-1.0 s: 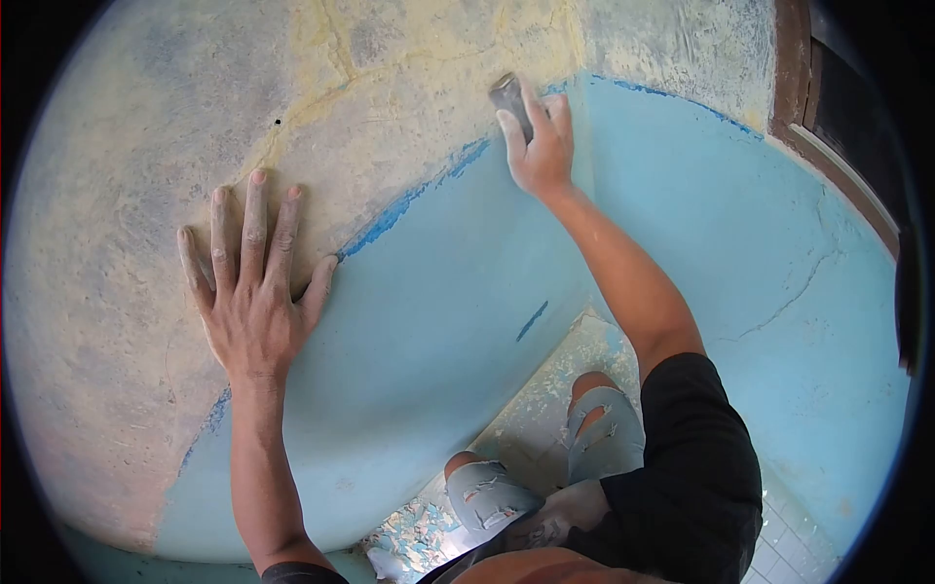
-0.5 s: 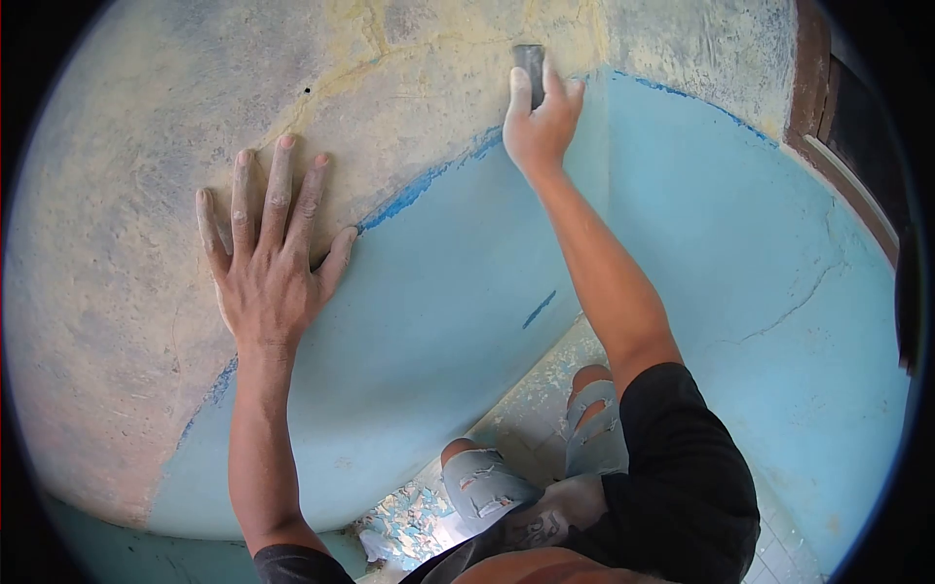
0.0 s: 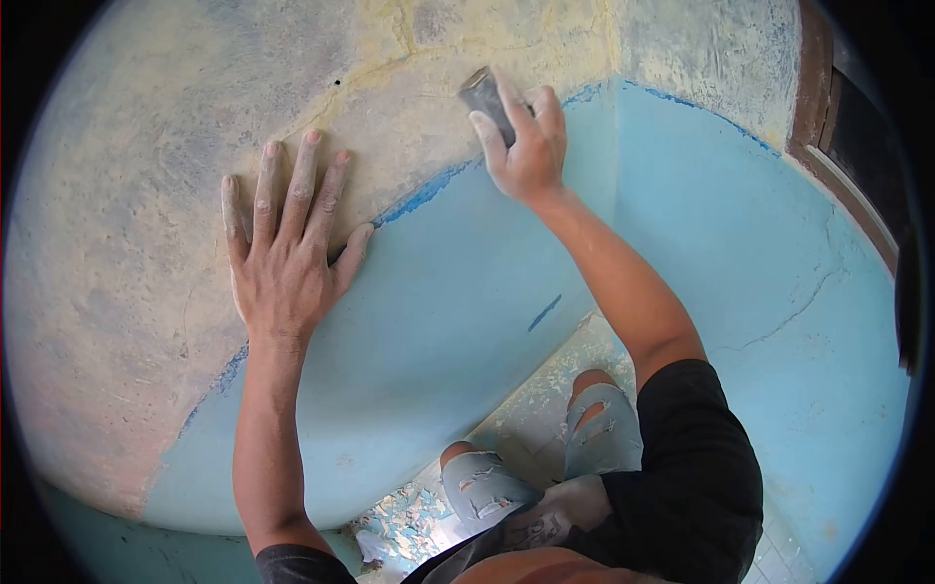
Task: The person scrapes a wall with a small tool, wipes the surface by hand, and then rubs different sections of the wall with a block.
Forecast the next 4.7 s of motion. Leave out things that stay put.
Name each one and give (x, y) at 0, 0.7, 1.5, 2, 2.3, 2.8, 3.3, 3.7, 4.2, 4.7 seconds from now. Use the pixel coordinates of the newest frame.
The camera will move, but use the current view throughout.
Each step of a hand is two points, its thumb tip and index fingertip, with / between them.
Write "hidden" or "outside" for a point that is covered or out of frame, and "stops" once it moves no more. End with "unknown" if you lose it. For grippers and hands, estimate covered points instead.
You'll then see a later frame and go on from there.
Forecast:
dark gray sanding block: (489, 107) (453, 161) (497, 426) (460, 432) (440, 414) (334, 410) (329, 251) (289, 218) (246, 162) (353, 178)
right hand: (456, 134)/(478, 82) (442, 168)/(464, 122) (491, 398)/(473, 413) (469, 430)/(462, 419) (469, 448)/(468, 420) (487, 390)/(478, 366) (475, 197)/(468, 183) (368, 29)/outside (368, 32)/outside (379, 28)/outside

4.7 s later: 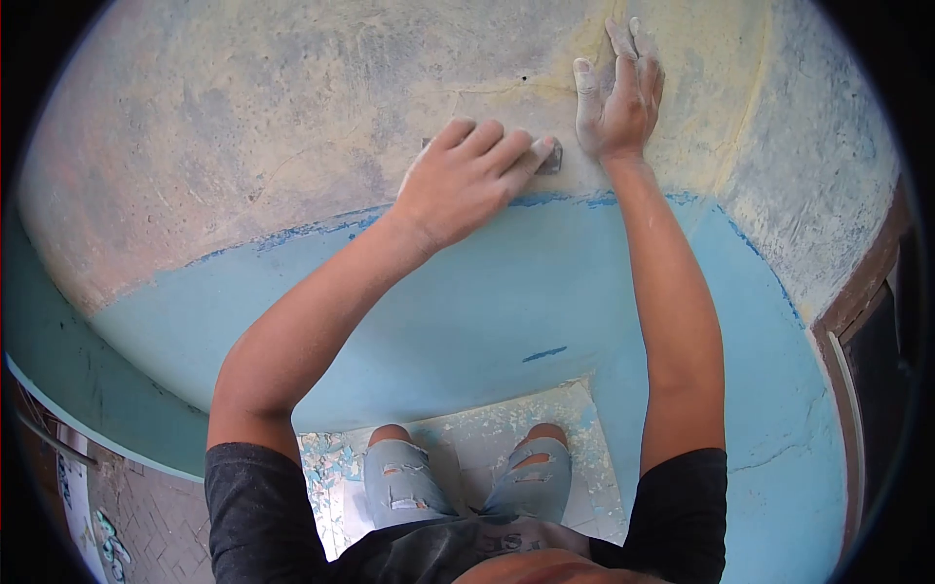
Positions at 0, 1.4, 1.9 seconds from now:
dark gray sanding block: (494, 155) (502, 239) (532, 292)
left hand: (496, 156)/(539, 125) (507, 224)/(514, 202) (470, 239)/(476, 235)
right hand: (579, 62)/(609, 25) (599, 118)/(603, 84) (601, 361)/(607, 327)

